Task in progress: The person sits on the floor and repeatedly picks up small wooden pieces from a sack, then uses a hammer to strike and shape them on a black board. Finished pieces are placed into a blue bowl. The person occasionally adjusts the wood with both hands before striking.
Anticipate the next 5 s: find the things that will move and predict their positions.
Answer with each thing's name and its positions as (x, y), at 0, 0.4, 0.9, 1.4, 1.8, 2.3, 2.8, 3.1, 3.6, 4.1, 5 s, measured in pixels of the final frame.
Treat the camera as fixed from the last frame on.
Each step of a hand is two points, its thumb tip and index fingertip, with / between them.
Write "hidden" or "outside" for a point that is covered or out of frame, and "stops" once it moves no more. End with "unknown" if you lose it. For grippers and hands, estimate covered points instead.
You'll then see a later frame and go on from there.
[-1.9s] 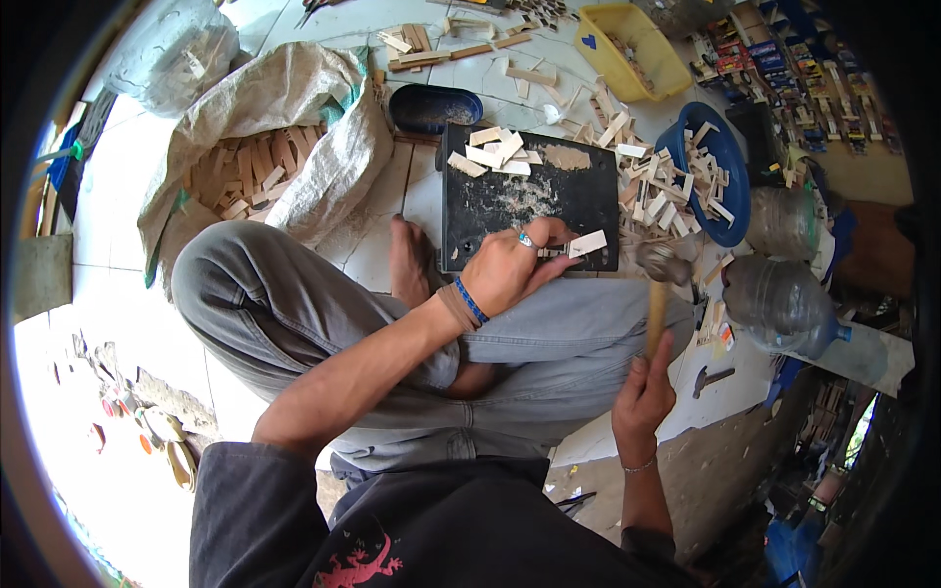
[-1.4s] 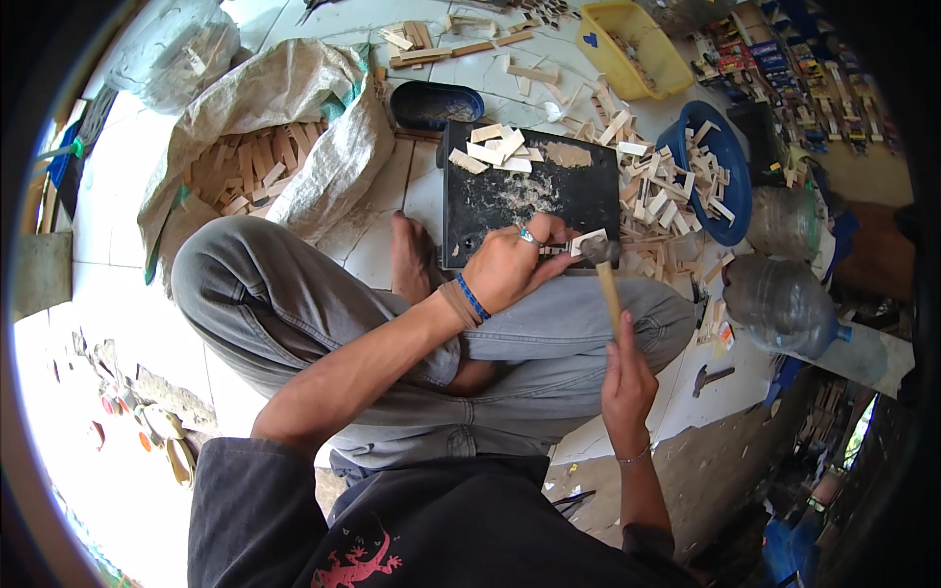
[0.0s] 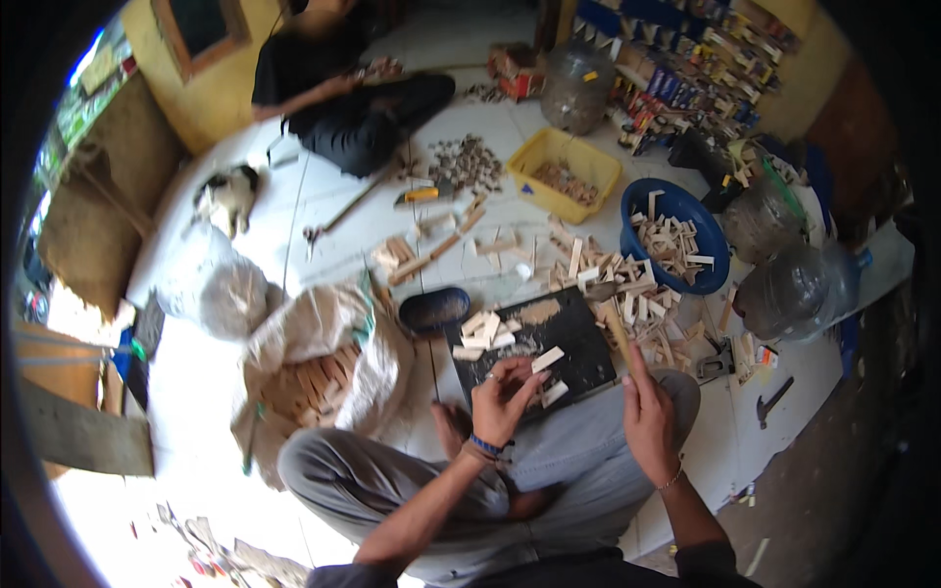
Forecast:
wooden-handled hammer: (617, 332) (567, 339) stops
wooden strip with end slats attached: (548, 375) (470, 401) (455, 416) (577, 260) stops
left hand: (538, 377)/(530, 360) (449, 374)/(445, 338) (447, 387)/(442, 359) (431, 460)/(429, 424) (308, 389)/(309, 383) (340, 409)/(330, 392) (340, 413)/(334, 399) (339, 423)/(327, 407) (316, 414)/(307, 402) (322, 391)/(317, 383) (430, 301)/(443, 295)
right hand: (629, 387)/(635, 348) (579, 370)/(584, 348) (497, 422)/(477, 415) (655, 284)/(647, 286) (555, 343)/(553, 339) (573, 333)/(573, 329) (561, 341)/(560, 333) (496, 347)/(498, 304) (500, 355)/(501, 321) (498, 355)/(501, 318) (490, 358)/(492, 332)

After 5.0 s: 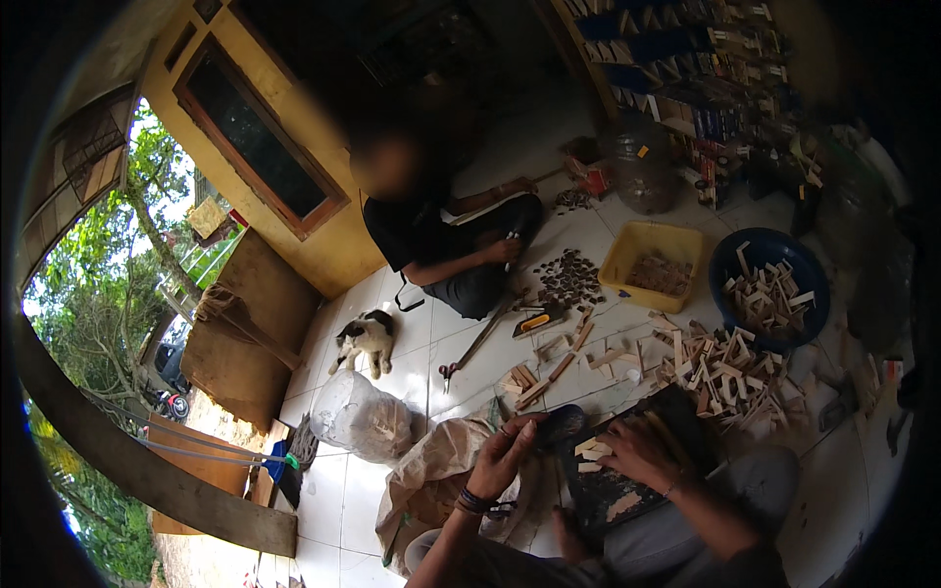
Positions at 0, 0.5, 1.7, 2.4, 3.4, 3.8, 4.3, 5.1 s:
long wooden strip: (529, 429) (600, 425) hidden hidden hidden hidden hidden hidden
short pale wooden slat: hidden (616, 425) (615, 469) (627, 468) (616, 476) stops
left hand: (527, 428)/(542, 420) (570, 453)/(586, 444) (614, 483)/(606, 466) (626, 482)/(615, 470) (555, 413)/(553, 410) (570, 431)/(564, 432) (557, 432)/(555, 428) (551, 434)/(560, 424)
right hand: (601, 462)/(602, 439) (626, 408)/(619, 418) (621, 465)/(617, 464) (630, 464)/(626, 465) (625, 470)/(622, 472) (622, 475)/(620, 475) (622, 476)/(618, 474) (621, 468)/(619, 469)

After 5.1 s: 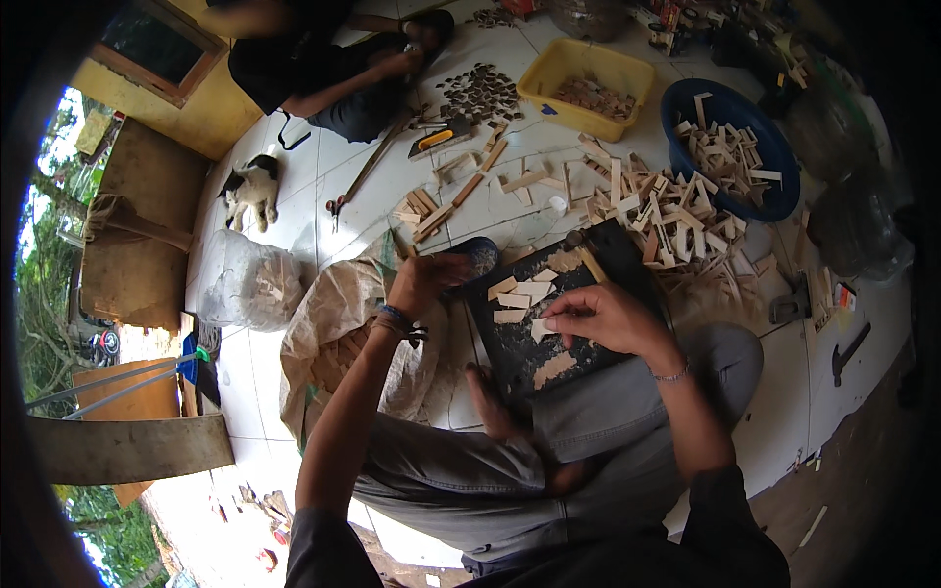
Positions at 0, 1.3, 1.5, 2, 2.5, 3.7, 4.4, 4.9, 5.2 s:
left hand: (457, 274)/(468, 261) (551, 347)/(537, 315) (552, 343)/(541, 318) (549, 342)/(541, 317) (521, 324)/(517, 312) (530, 324)/(533, 305) (527, 328)/(530, 316) (518, 337)/(524, 325) (518, 338)/(524, 324)
right hand: (550, 324)/(546, 323) (564, 321)/(560, 317) (565, 322)/(561, 317) (572, 319)/(568, 315) (562, 322)/(561, 317) (553, 325)/(553, 321) stops

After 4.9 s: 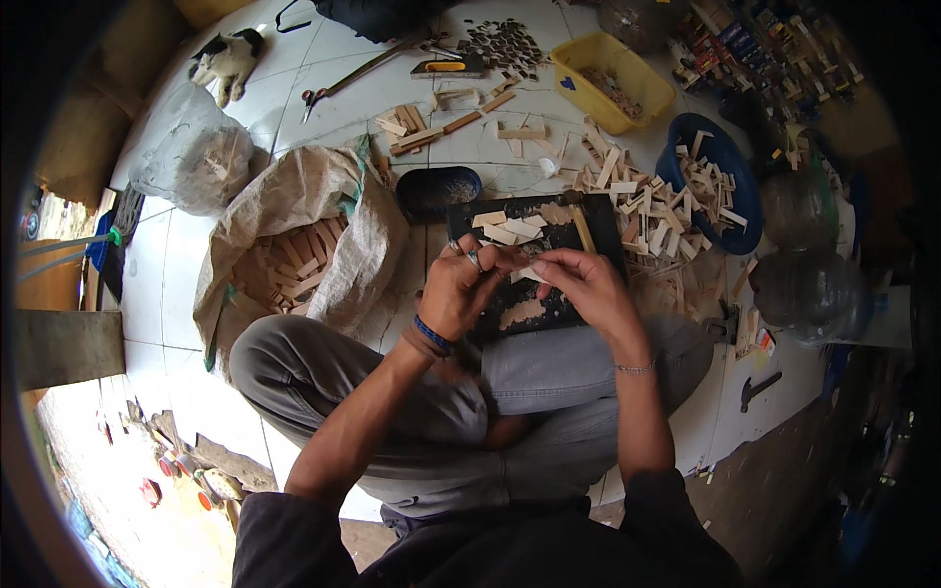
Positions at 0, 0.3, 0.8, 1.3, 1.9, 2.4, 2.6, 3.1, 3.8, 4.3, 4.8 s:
wooden-handled hammer: (584, 235) (584, 235) (584, 235) (600, 233) (594, 295) (597, 295) (582, 307) (554, 222) (553, 215) (550, 212) (585, 277)
short pale wooden slat: (528, 273) (526, 272) (535, 272) (541, 272) (546, 273) (547, 273) (541, 275) (529, 273) (531, 269) (527, 266) (548, 271)
left hand: (501, 271)/(514, 260) (499, 272)/(516, 258) (504, 270)/(499, 228) (509, 272)/(509, 238) (517, 272)/(515, 242) (519, 275)/(513, 248) (517, 274)/(516, 248) (508, 274)/(508, 246) (520, 271)/(520, 258) (513, 266)/(513, 260) (522, 272)/(524, 261)
right hand: (535, 267)/(528, 266) (530, 266)/(523, 266) (561, 254)/(565, 247) (615, 288)/(624, 272) (619, 369)/(627, 325) (621, 367)/(631, 324) (611, 364)/(618, 322) (540, 263)/(544, 278) (541, 261)/(543, 274) (538, 257)/(544, 276) (614, 345)/(617, 295)

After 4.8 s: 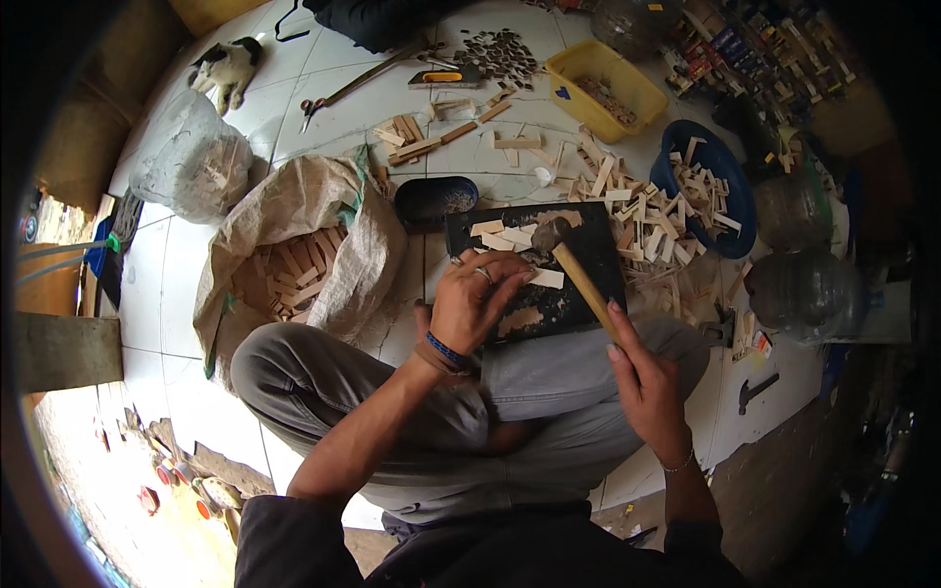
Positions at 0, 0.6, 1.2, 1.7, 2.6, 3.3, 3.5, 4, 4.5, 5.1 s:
wooden-handled hammer: (582, 284) (597, 286) (615, 283) (581, 238) (588, 219) (577, 223) (576, 223) (577, 222) (579, 221) (569, 223)
short pale wooden slat: (545, 278) (548, 278) (549, 278) (551, 280) (566, 268) (559, 273) (559, 273) (560, 273) (559, 277) (555, 280)
left hand: (520, 280)/(522, 269) (524, 281)/(524, 269) (524, 280)/(524, 269) (525, 281)/(528, 269) (543, 287)/(537, 263) (543, 288)/(535, 262) (543, 287)/(537, 261) (545, 289)/(535, 263) (545, 292)/(552, 265) (540, 284)/(545, 273)
right hand: (611, 349)/(614, 301) (622, 366)/(626, 316) (623, 365)/(628, 316) (574, 286)/(574, 298) (578, 263)/(576, 288) (571, 268)/(569, 291) (571, 267)/(569, 291) (571, 268)/(570, 293) (571, 267)/(570, 293) (562, 269)/(563, 298)

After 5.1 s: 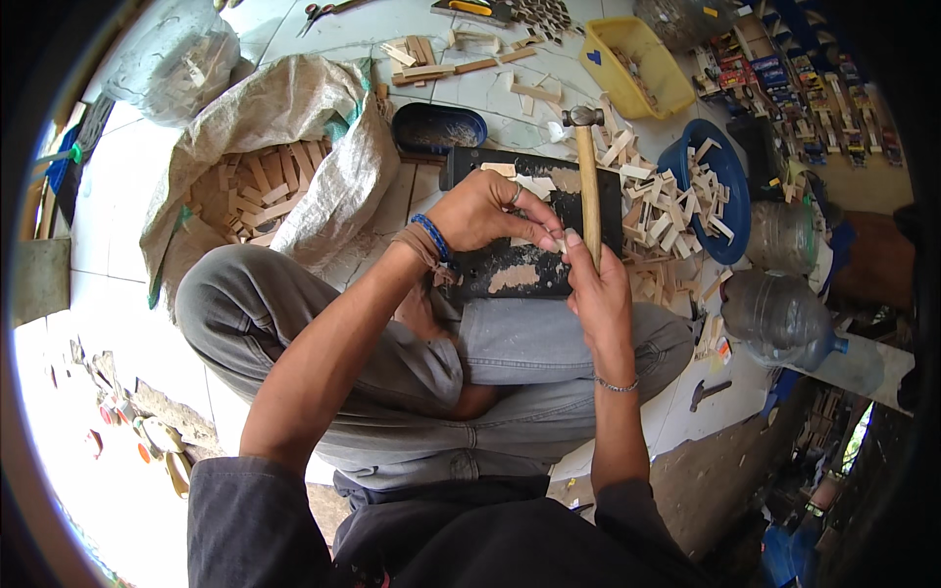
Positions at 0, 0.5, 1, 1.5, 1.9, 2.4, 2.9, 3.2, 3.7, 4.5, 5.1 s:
wooden-handled hammer: (590, 187) (583, 187) (577, 185) (580, 188) (592, 188) (600, 197) (601, 197) (601, 196) (600, 195) (600, 195) (609, 194)
left hand: (549, 244)/(555, 233) (544, 245)/(551, 231) (544, 238)/(547, 226) (537, 250)/(536, 216) (542, 250)/(536, 227) (544, 251)/(543, 222) (547, 251)/(542, 226) (549, 252)/(541, 227) (549, 249)/(543, 226) (550, 251)/(545, 227) (561, 256)/(565, 225)

